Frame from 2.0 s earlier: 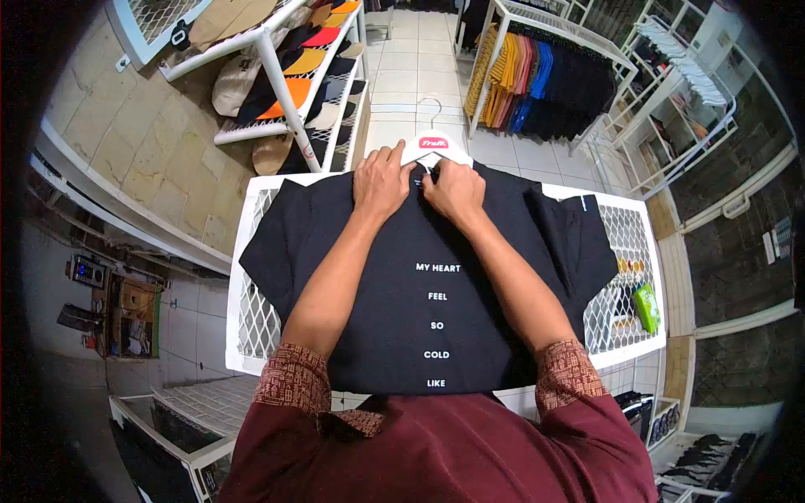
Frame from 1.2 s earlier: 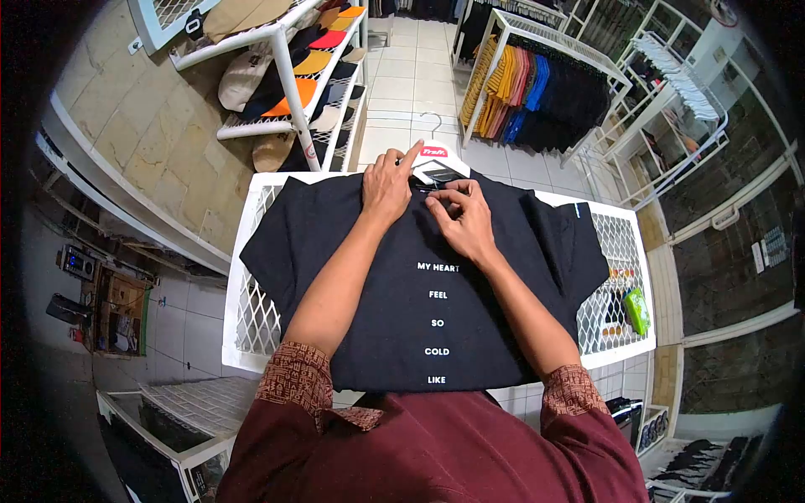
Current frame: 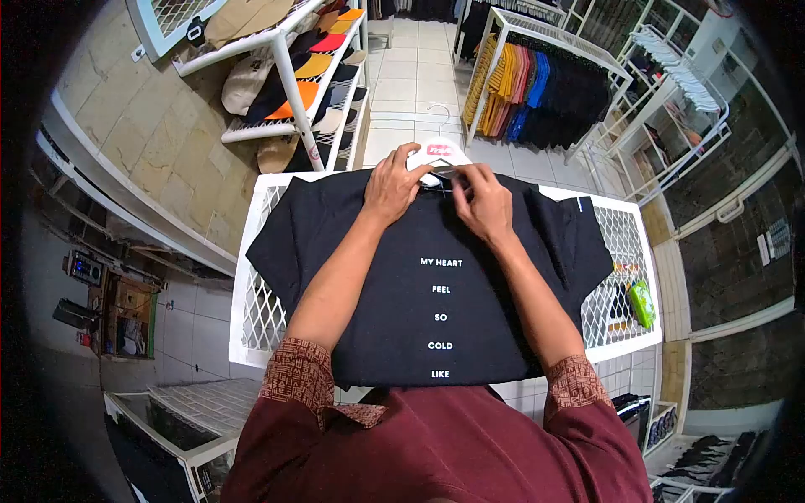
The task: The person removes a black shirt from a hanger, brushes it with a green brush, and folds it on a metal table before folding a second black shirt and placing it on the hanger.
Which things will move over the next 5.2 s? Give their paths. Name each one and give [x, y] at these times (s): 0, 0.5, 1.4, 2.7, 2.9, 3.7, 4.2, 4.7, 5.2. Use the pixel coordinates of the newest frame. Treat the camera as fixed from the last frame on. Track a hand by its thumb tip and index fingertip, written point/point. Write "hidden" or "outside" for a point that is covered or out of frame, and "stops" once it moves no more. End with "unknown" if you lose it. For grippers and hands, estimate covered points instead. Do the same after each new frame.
black T-shirt with 'MY HEART FEEL SO COLD' print: [436, 274] [436, 273] [443, 335] [596, 435] [602, 436] outside outside outside outside
white hanger with red logo: [439, 152] [439, 156] [501, 148] [622, 382] [616, 394] outside outside outside outside
green brush: [642, 303] [642, 303] [642, 303] [639, 300] [618, 265] [373, 416] [263, 466] [234, 449] [237, 403]
left hand: [414, 182]/[430, 167] [409, 180]/[425, 161] [425, 180]/[452, 128] [615, 392]/[633, 366] [616, 406]/[623, 378] outside outside outside outside
right hand: [454, 183]/[457, 172] [458, 202]/[458, 191] [560, 224]/[559, 209] [676, 345]/[668, 328] [644, 294]/[649, 279] [404, 488]/[412, 489] outside [250, 501]/[219, 490] [242, 459]/[219, 436]

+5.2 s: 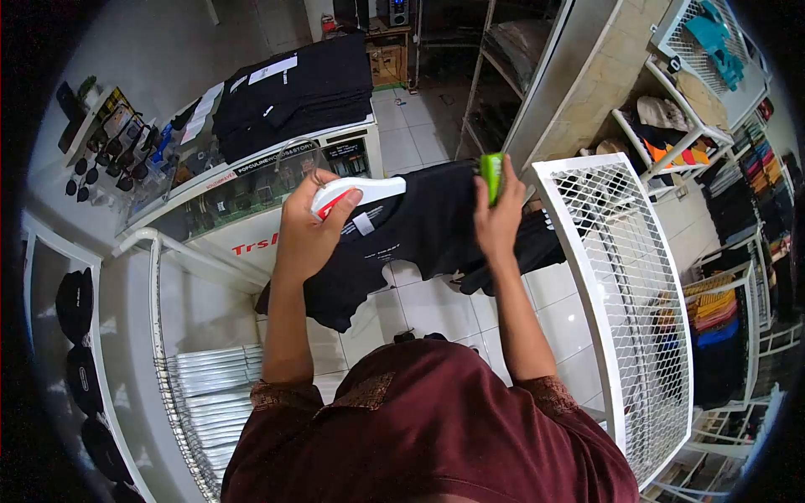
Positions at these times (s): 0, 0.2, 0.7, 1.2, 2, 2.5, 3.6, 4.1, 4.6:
black T-shirt with 'MY HEART FEEL SO COLD' print: [392, 241] [395, 250] [397, 259] [400, 219] [413, 220] [432, 260] [407, 253] [419, 226] [402, 239]
white hanger with red logo: [343, 192] [350, 206] [381, 225] [392, 240] [402, 244] [407, 246] [381, 187] [360, 177] [361, 198]
green brush: [492, 176] [494, 183] [469, 192] [457, 202] [479, 221] [512, 222] [487, 170] [355, 282] [529, 186]
left hand: [359, 195]/[345, 193] [370, 212]/[362, 196] [360, 243]/[393, 201] [372, 245]/[403, 222] [384, 249]/[414, 230] [385, 248]/[425, 230] [380, 172]/[394, 184] [361, 158]/[374, 175] [379, 210]/[372, 198]
right hand: [478, 183]/[506, 158] [480, 190]/[511, 158] [459, 207]/[478, 166] [448, 218]/[460, 178] [477, 229]/[489, 199] [506, 231]/[521, 207] [475, 175]/[510, 154] [363, 299]/[353, 260] [511, 187]/[557, 169]

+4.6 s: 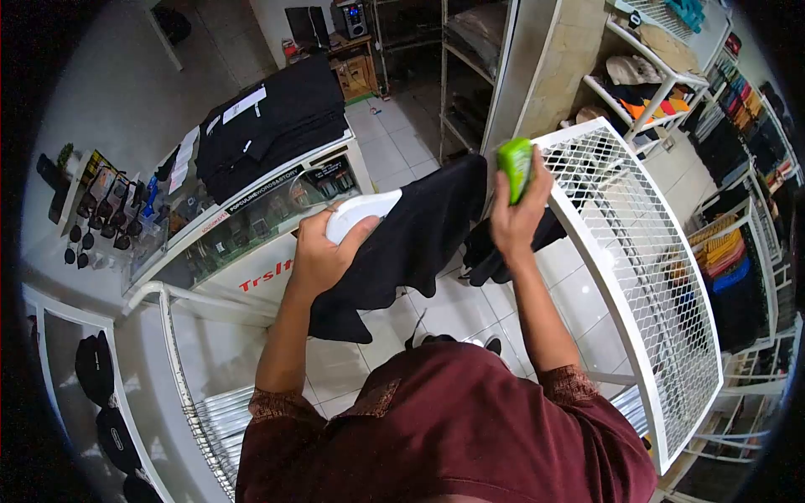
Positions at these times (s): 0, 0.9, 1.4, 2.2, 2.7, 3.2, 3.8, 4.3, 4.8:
black T-shirt with 'MY HEART FEEL SO COLD' print: [400, 245] [431, 260] [430, 200] [506, 289] [578, 379] [577, 409] [505, 348] [527, 293] [525, 253]
white hanger with red logo: [352, 214] [414, 232] [450, 228] [533, 189] [609, 308] [592, 366] [543, 308] [554, 257] hidden
green brush: [514, 169] [519, 184] [536, 202] [626, 268] [662, 353] [677, 373] [680, 379] stops
left hand: [372, 221]/[364, 211] [392, 238]/[424, 211] [436, 232]/[471, 217] [553, 191]/[537, 202] [625, 313]/[602, 316] [601, 378]/[588, 367] [544, 322]/[548, 306] [545, 273]/[541, 255] [515, 261]/[515, 257]
right hand: [497, 173]/[538, 146] [506, 203]/[538, 151] [531, 224]/[544, 182] [614, 281]/[653, 267] [647, 357]/[681, 355] [670, 375]/[686, 369] [497, 368]/[500, 352] [507, 303]/[519, 295] [518, 254]/[533, 254]

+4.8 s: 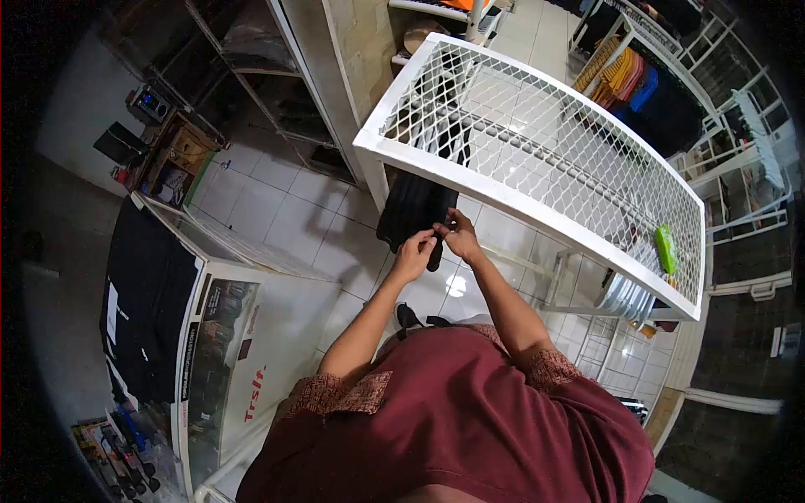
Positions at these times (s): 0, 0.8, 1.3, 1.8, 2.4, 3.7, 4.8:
black T-shirt with 'MY HEART FEEL SO COLD' print: [438, 220] [436, 212] [415, 227] stops
black T-shirt with 'START SMALL' print and white tag: [145, 299] [145, 299] [145, 299] [145, 299] [131, 296] [140, 301] [436, 167]
left hand: [434, 239]/[431, 231] [425, 234]/[424, 223] [378, 244]/[374, 230] [169, 330]/[158, 322] [151, 342]/[133, 337] [139, 382]/[148, 407] [373, 134]/[390, 114]
right hand: [432, 225]/[446, 211] [421, 208]/[434, 193] [391, 232]/[403, 201] [203, 272]/[189, 263] [152, 273]/[141, 269] [141, 242]/[161, 201] [522, 249]/[525, 224]

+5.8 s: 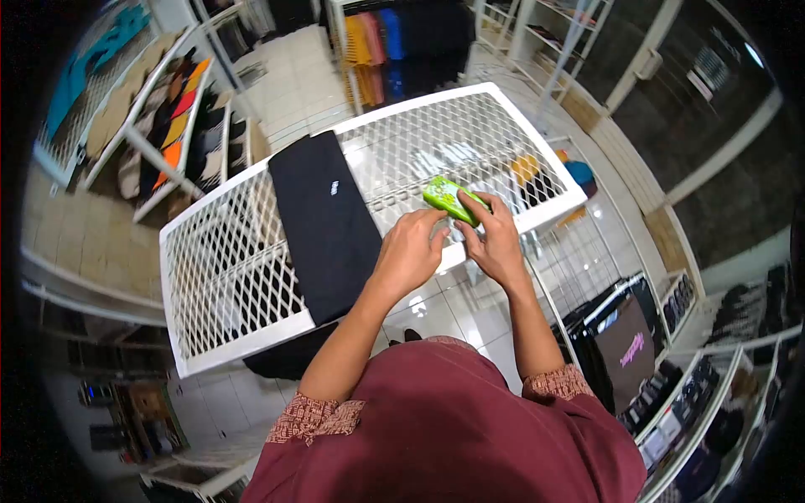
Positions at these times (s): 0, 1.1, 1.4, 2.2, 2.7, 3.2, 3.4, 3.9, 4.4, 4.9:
green brush: [453, 201] [538, 163] stops
black T-shirt with 'START SMALL' print and white tag: [323, 226] [314, 213] [311, 229] [300, 246] [305, 240] [289, 206] [279, 224] [269, 187] [259, 185] [281, 251]
left hand: [447, 233]/[443, 215] [350, 286]/[340, 260] [303, 295]/[297, 289] [235, 222]/[221, 227] [241, 203]/[244, 209] [221, 189]/[212, 193] [237, 281]/[211, 261] [197, 192]/[188, 176] [193, 211]/[188, 216] [243, 301]/[242, 308]
right hand: [463, 225]/[462, 194] [370, 251]/[370, 238] [347, 252]/[359, 231] [335, 189]/[359, 173] [329, 162]/[341, 158] [299, 146]/[325, 140] [328, 216]/[357, 189] [295, 129]/[315, 100] [310, 140]/[324, 144] [336, 262]/[366, 224]

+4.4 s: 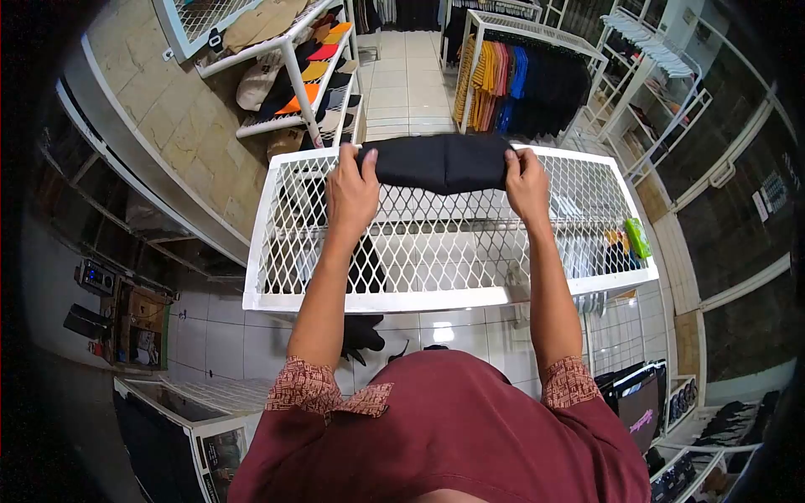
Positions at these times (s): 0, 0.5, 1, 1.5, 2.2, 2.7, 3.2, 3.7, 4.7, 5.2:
black T-shirt with 'START SMALL' print and white tag: [440, 163] [439, 229] [441, 254] [443, 236] [456, 245] [421, 233] [421, 230] [416, 225] [420, 232] [429, 229]
left hand: [373, 153]/[358, 155] [386, 260]/[368, 266] [384, 317]/[372, 315] [386, 321]/[363, 327] [479, 152]/[472, 155] [410, 147]/[416, 149] [418, 147]/[422, 151] [376, 142]/[359, 143] [355, 182]/[334, 184] [359, 272]/[347, 280]
right hand: [510, 151]/[512, 159] [492, 259]/[518, 237] [506, 302]/[506, 297] [501, 325]/[504, 322] [506, 307]/[514, 298] [463, 156]/[461, 154] [429, 125]/[432, 130] [437, 122]/[439, 129] [529, 136]/[540, 137] [554, 190]/[570, 190]

